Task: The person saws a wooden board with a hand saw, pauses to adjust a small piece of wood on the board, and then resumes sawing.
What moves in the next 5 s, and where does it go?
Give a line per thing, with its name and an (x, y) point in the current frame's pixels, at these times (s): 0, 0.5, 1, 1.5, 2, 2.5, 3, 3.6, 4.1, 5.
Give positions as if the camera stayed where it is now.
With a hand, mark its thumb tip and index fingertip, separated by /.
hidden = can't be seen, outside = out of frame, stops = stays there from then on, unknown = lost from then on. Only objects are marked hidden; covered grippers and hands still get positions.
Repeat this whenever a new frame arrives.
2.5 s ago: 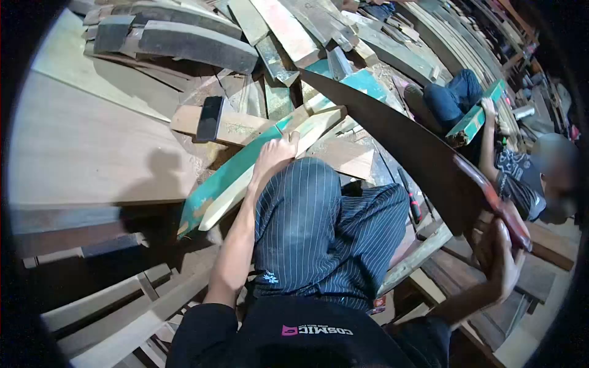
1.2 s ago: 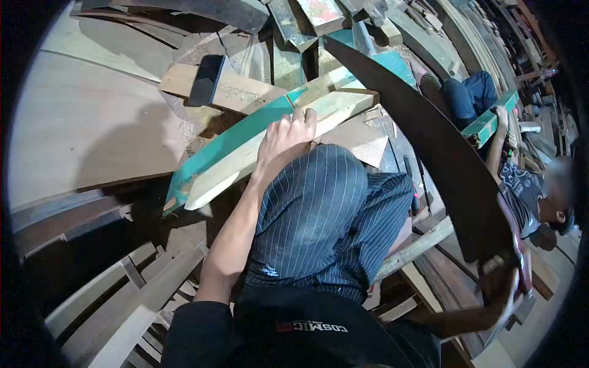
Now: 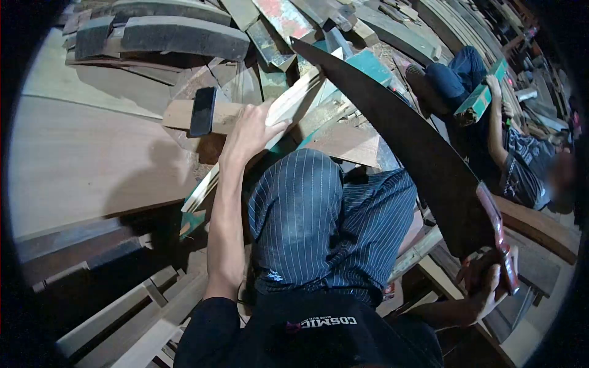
hand saw with red handle: (423, 156) (441, 161) (435, 156) (409, 169) (463, 129) (456, 154) (458, 149) (416, 153) (430, 158) (432, 142)
pale wooden board: (253, 133) (256, 130) (247, 126) (246, 124) (260, 157) (257, 156) (251, 132) (255, 133) (264, 165) (262, 162)
left hand: (286, 123)/(276, 108) (289, 127)/(278, 104) (290, 104)/(270, 89) (288, 104)/(269, 89) (295, 132)/(289, 113) (294, 130)/(286, 112) (288, 110)/(277, 89) (294, 113)/(276, 94) (312, 151)/(316, 114) (309, 150)/(310, 112)
right hand: (498, 269)/(501, 250) (518, 287)/(520, 241) (496, 259)/(491, 230) (459, 270)/(462, 243) (551, 177)/(539, 154) (514, 228)/(511, 200) (483, 200)/(486, 170) (449, 226)/(460, 202) (494, 235)/(493, 216) (504, 220)/(502, 210)

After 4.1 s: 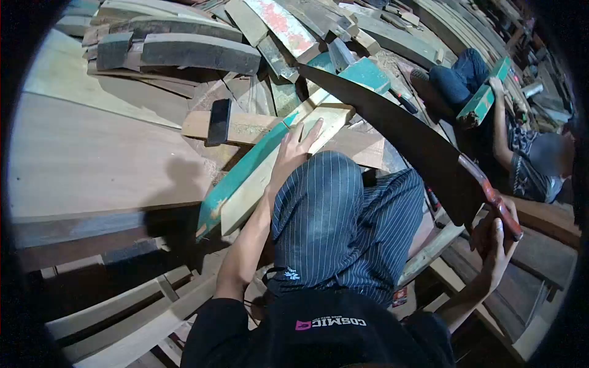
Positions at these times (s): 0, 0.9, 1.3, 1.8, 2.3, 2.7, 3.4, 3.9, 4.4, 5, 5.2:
hand saw with red handle: (423, 152) (422, 135) (423, 141) (440, 106) (414, 155) (401, 158) (413, 150) (392, 154) (404, 155) (380, 164) (372, 153)
pale wooden board: (274, 166) (273, 164) (272, 163) (274, 161) (272, 163) (272, 163) (275, 157) (289, 146) (298, 143) (305, 143) (299, 144)
right hand: (492, 221)/(491, 203) (498, 203)/(497, 194) (504, 213)/(505, 194) (540, 136)/(530, 114) (462, 248)/(474, 234) (436, 262)/(452, 249) (454, 267)/(466, 253) (439, 259)/(449, 243) (429, 269)/(438, 249) (400, 273)/(416, 249) (397, 257)/(412, 242)

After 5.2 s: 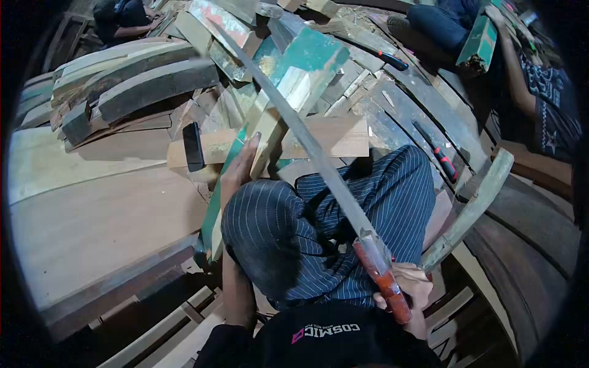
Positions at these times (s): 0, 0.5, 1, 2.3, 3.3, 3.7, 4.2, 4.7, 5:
hand saw with red handle: (322, 166) (329, 156) (351, 140) (337, 167) (343, 156) (322, 173) (294, 230) (272, 211) (321, 175)
pale wooden board: (244, 170) (228, 182) (226, 187) (227, 185) (227, 189) (227, 186) (228, 191) (231, 190) (229, 194)
right hand: (367, 301)/(388, 283) (380, 305)/(399, 282) (423, 284)/(433, 265) (382, 297)/(405, 282) (393, 290)/(410, 278) (367, 301)/(385, 293) (373, 349)/(409, 318) (320, 318)/(339, 310) (384, 296)/(401, 286)

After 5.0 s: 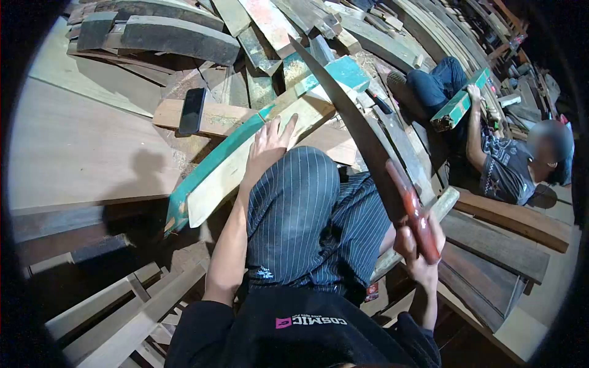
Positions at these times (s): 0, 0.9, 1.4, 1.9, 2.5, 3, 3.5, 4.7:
hand saw with red handle: (370, 145) (382, 167) (360, 135) (351, 122) (351, 138) (353, 149) (350, 155) (355, 132)
left hand: (295, 147)/(294, 113) (281, 141)/(296, 114) (279, 142)/(295, 114) (290, 143)/(297, 111) (277, 144)/(288, 108) (278, 144)/(292, 120) (277, 139)/(288, 117) (286, 135)/(286, 117)
right hand: (402, 231)/(410, 226) (417, 263)/(424, 253) (386, 214)/(395, 211) (368, 188)/(377, 184) (371, 212)/(380, 205) (371, 243)/(386, 236) (362, 249)/(374, 242) (388, 210)/(396, 207)

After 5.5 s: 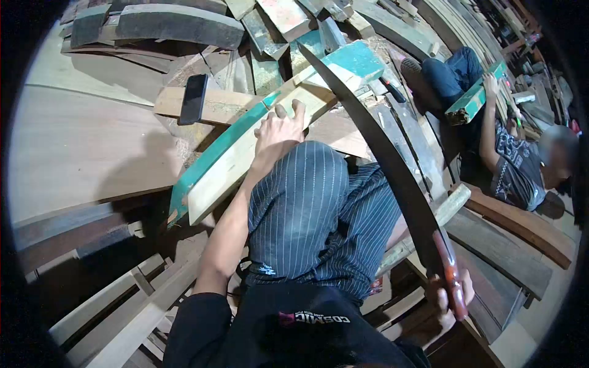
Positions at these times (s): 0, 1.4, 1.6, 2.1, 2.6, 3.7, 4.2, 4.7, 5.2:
hand saw with red handle: (396, 166) (377, 143) (408, 193) (370, 119) (365, 101) (391, 161) (365, 118) (369, 122) (393, 163)
left hand: (294, 127)/(293, 102) (294, 125)/(291, 98) (300, 132)/(292, 96) (287, 118)/(288, 100) (293, 125)/(289, 103) (286, 123)/(287, 99) (287, 119)/(285, 97) (292, 127)/(285, 98) (295, 127)/(285, 98)
right hand: (437, 289)/(443, 276) (422, 246)/(429, 226) (441, 300)/(450, 281) (398, 199)/(409, 186) (398, 188)/(407, 178) (429, 264)/(445, 240) (410, 193)/(418, 181) (413, 196)/(420, 188) (446, 276)/(448, 264)

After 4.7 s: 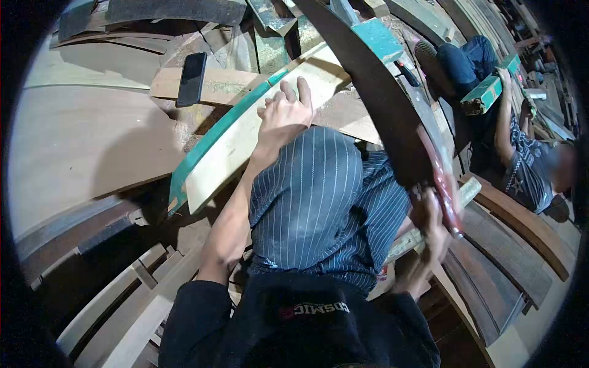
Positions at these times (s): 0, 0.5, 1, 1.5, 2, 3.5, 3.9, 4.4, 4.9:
hand saw with red handle: (391, 110) (410, 154) (390, 104) (407, 133) (423, 161) (392, 126) (389, 125) (398, 148) (396, 149)
left hand: (301, 110)/(294, 78) (304, 110)/(294, 77) (306, 107)/(293, 79) (307, 110)/(297, 80) (302, 109)/(293, 79) (302, 119)/(292, 81) (301, 120)/(279, 72) (296, 119)/(298, 81) (288, 123)/(300, 81)
right hand: (435, 197)/(441, 189) (456, 280)/(459, 266) (426, 192)/(436, 181) (440, 216)/(452, 189) (466, 290)/(474, 271) (432, 221)/(435, 205) (428, 221)/(432, 208) (429, 255)/(435, 243) (442, 255)/(452, 243)

